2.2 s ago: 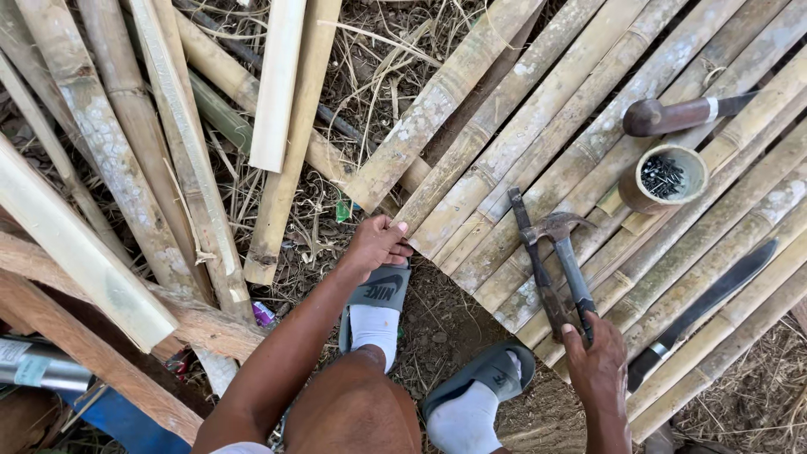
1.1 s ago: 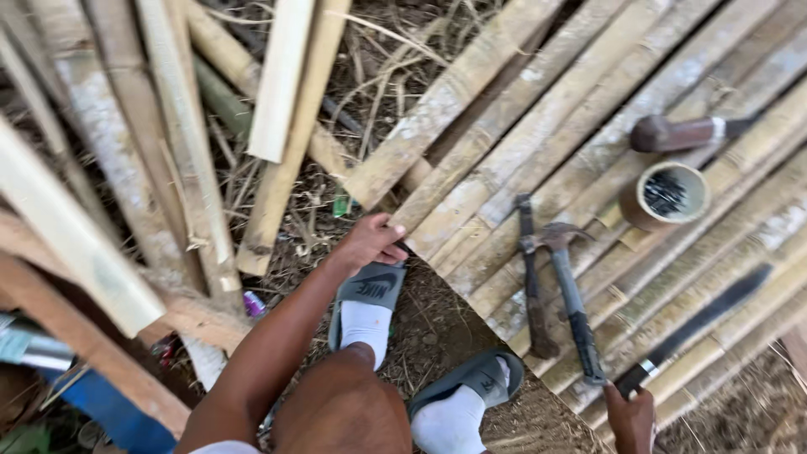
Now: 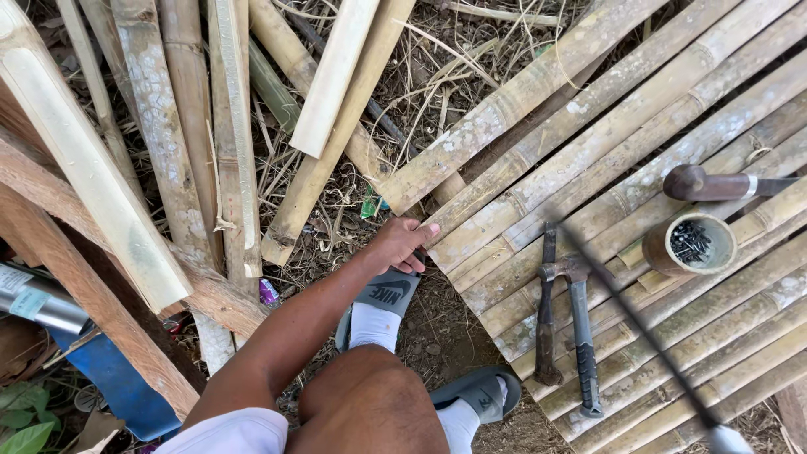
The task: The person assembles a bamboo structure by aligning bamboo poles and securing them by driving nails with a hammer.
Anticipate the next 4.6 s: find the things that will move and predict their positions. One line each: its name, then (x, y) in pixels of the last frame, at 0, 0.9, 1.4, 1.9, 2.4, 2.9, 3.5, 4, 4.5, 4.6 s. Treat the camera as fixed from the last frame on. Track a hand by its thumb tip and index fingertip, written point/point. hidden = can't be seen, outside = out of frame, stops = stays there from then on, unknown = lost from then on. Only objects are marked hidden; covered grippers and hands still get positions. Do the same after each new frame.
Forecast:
long machete with dark handle: (690, 364) (555, 306) (533, 305) (602, 425) (572, 340) (594, 351) (563, 372) (548, 375) (552, 374) (581, 365)
narrow bamboo slat: (567, 120) (567, 125) (580, 113) (634, 116) (634, 116) (584, 149) (587, 148) (592, 154) stops
left hand: (436, 226)/(423, 232) (437, 230)/(425, 226) (439, 224)/(434, 231) (450, 346)/(444, 314) (444, 279)/(421, 257) (456, 263)/(442, 260) (456, 276)/(455, 277) stops

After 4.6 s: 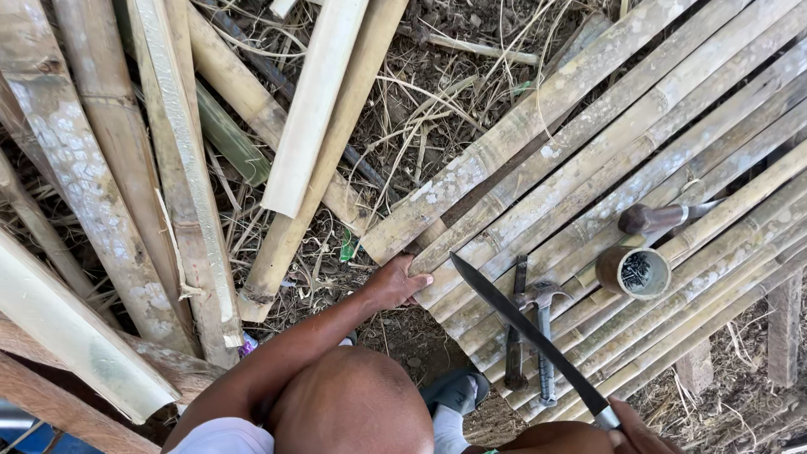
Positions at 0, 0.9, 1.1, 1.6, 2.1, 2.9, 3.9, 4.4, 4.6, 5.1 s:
long machete with dark handle: (540, 343) (520, 343) (488, 352) (488, 352) (473, 341) (552, 353) (661, 311) stops
narrow bamboo slat: (557, 145) (552, 139) (550, 140) (553, 141) (546, 128) (555, 119) (546, 123) stops
left hand: (431, 281)/(427, 281) (428, 275)/(423, 273) (428, 276)/(424, 274) (429, 274)/(426, 273) (425, 262)/(416, 261) (435, 237)/(424, 229) (405, 283)/(393, 255) (420, 273)/(417, 250) (459, 274)/(459, 265) (472, 289)/(470, 285)
right hand: (607, 416)/(604, 396) (592, 412)/(588, 395) (585, 411)/(581, 396) (567, 416)/(564, 401) (562, 413)/(557, 399) (615, 431)/(601, 406) (625, 226)/(632, 229) (659, 225)/(653, 242) (614, 261)/(609, 271) (483, 295)/(489, 288)

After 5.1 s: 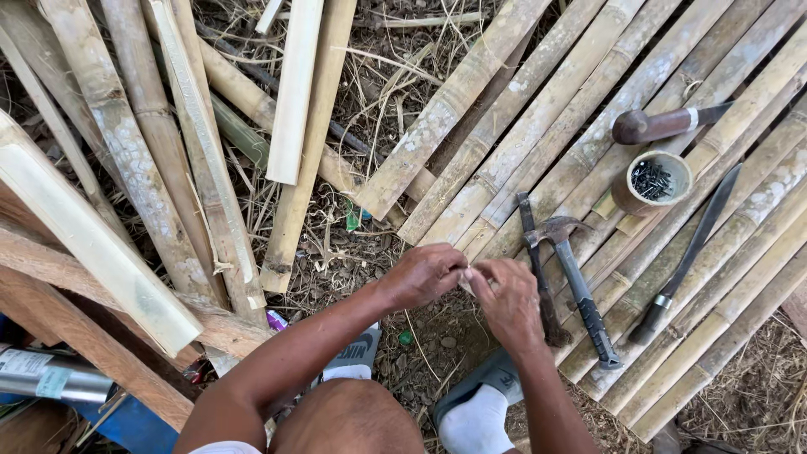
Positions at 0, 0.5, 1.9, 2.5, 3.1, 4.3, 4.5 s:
claw hammer with grey-blue handle: (576, 282) (569, 286) (488, 276) (470, 269) (491, 280) (490, 181) (483, 160)
narrow bamboo slat: (504, 111) (504, 107) (506, 105) (496, 107) (496, 109) (532, 86) (530, 85)
small nail: (465, 269) (436, 200) (438, 203) (432, 206) hidden hidden hidden
left hand: (462, 268)/(461, 265) (433, 204)/(437, 199) (431, 210)/(437, 199) (426, 212)/(430, 205) (395, 233)/(394, 220) (430, 227)/(414, 236) (428, 229)/(411, 237)
right hand: (476, 273)/(486, 270) (576, 321)/(603, 308) (468, 313)/(481, 311) (455, 305)/(466, 300) (474, 316)/(487, 315) (502, 211)/(516, 214) (499, 178)/(513, 180)

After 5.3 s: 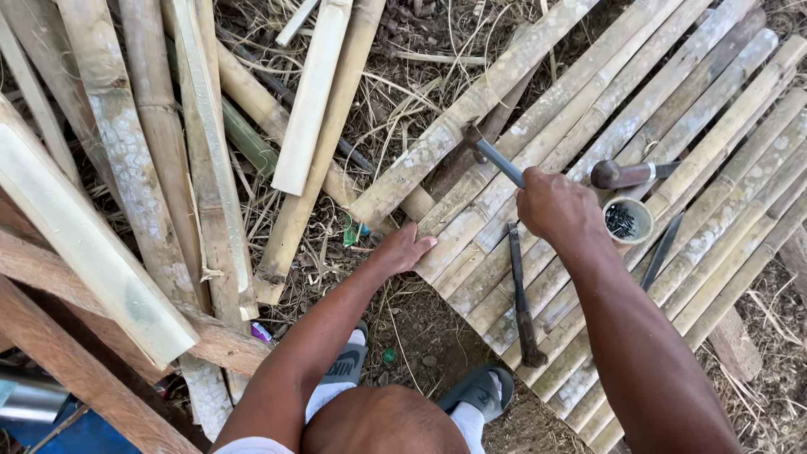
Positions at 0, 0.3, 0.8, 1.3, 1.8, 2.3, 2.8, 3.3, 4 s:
claw hammer with grey-blue handle: (511, 170) (515, 228) (497, 280) (496, 275) (485, 276) (501, 274) (483, 275) (518, 268) (487, 292)
narrow bamboo slat: (536, 120) (531, 123) (520, 131) (521, 134) (532, 126) (535, 125) (541, 112) (537, 109) (538, 119)
right hand: (524, 195)/(536, 197) (510, 261)/(522, 265) (484, 315)/(492, 315) (486, 304)/(495, 304) (478, 307)/(491, 307) (485, 311)/(491, 307) (476, 309)/(482, 312) (486, 311)/(492, 310) (475, 325)/(481, 326)

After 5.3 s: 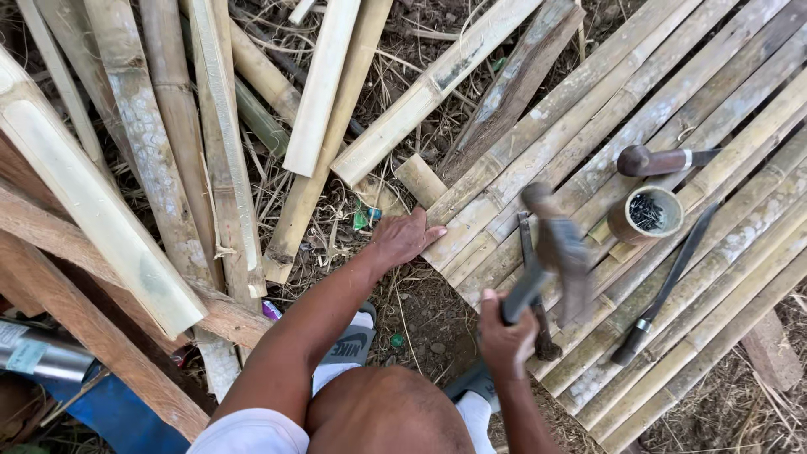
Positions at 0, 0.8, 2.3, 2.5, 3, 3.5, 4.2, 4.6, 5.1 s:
claw hammer with grey-blue handle: (530, 284) (510, 264) (475, 275) (459, 260) (482, 263) (512, 269) stops
wide bamboo slat with white blotches: (451, 69) (451, 69) (451, 69) (451, 69) (451, 69) (451, 69) (462, 53) (495, 71) (498, 58)
left hand: (443, 230)/(416, 229) (444, 233)/(416, 230) (434, 263)/(411, 227) (434, 265)/(408, 229) (435, 263)/(415, 225) (420, 226)/(397, 206) (350, 157)/(351, 146) (406, 188)/(399, 172) (421, 184)/(387, 157)
right hand: (484, 292)/(487, 312) (479, 303)/(483, 314) (457, 296)/(457, 312) (449, 298)/(454, 312) (454, 302)/(458, 319) (484, 294)/(487, 304) (481, 291)/(496, 307) stops

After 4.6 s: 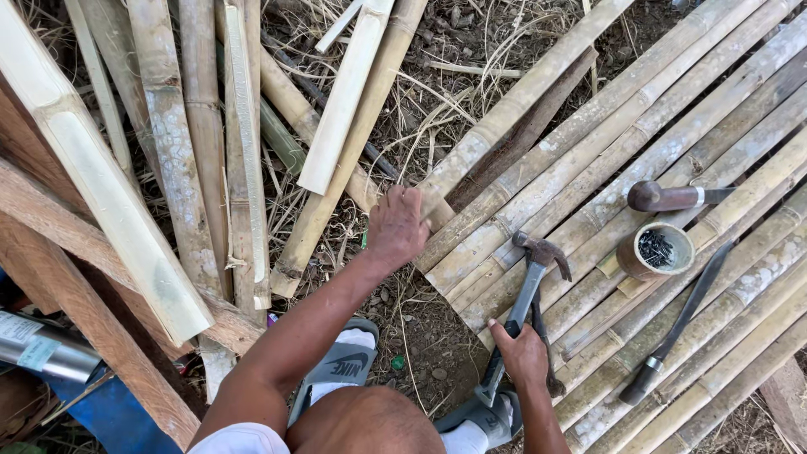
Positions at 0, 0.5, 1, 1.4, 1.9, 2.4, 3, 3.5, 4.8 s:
claw hammer with grey-blue handle: (521, 306) (522, 309) (515, 312) (512, 310) (538, 277) (522, 210) (549, 263) (545, 274) (545, 274)
wide bamboo slat with white blotches: (511, 110) (514, 97) (499, 105) (502, 108) (520, 100) (521, 88) (499, 106) (494, 106) (481, 117)
left hand: (419, 217)/(413, 201) (435, 213)/(403, 186) (423, 198)/(405, 201) (433, 204)/(405, 192) (438, 204)/(406, 183) (440, 205)/(415, 191) (435, 202)/(409, 186) (433, 200)/(413, 200) (441, 197)/(412, 202)
right hand: (492, 322)/(507, 340) (492, 324)/(505, 343) (488, 333)/(509, 348) (487, 323)/(516, 314) (505, 328)/(519, 323) (513, 252)/(540, 247) (518, 302)/(523, 309) (387, 321)/(404, 307) (429, 246)/(420, 250)

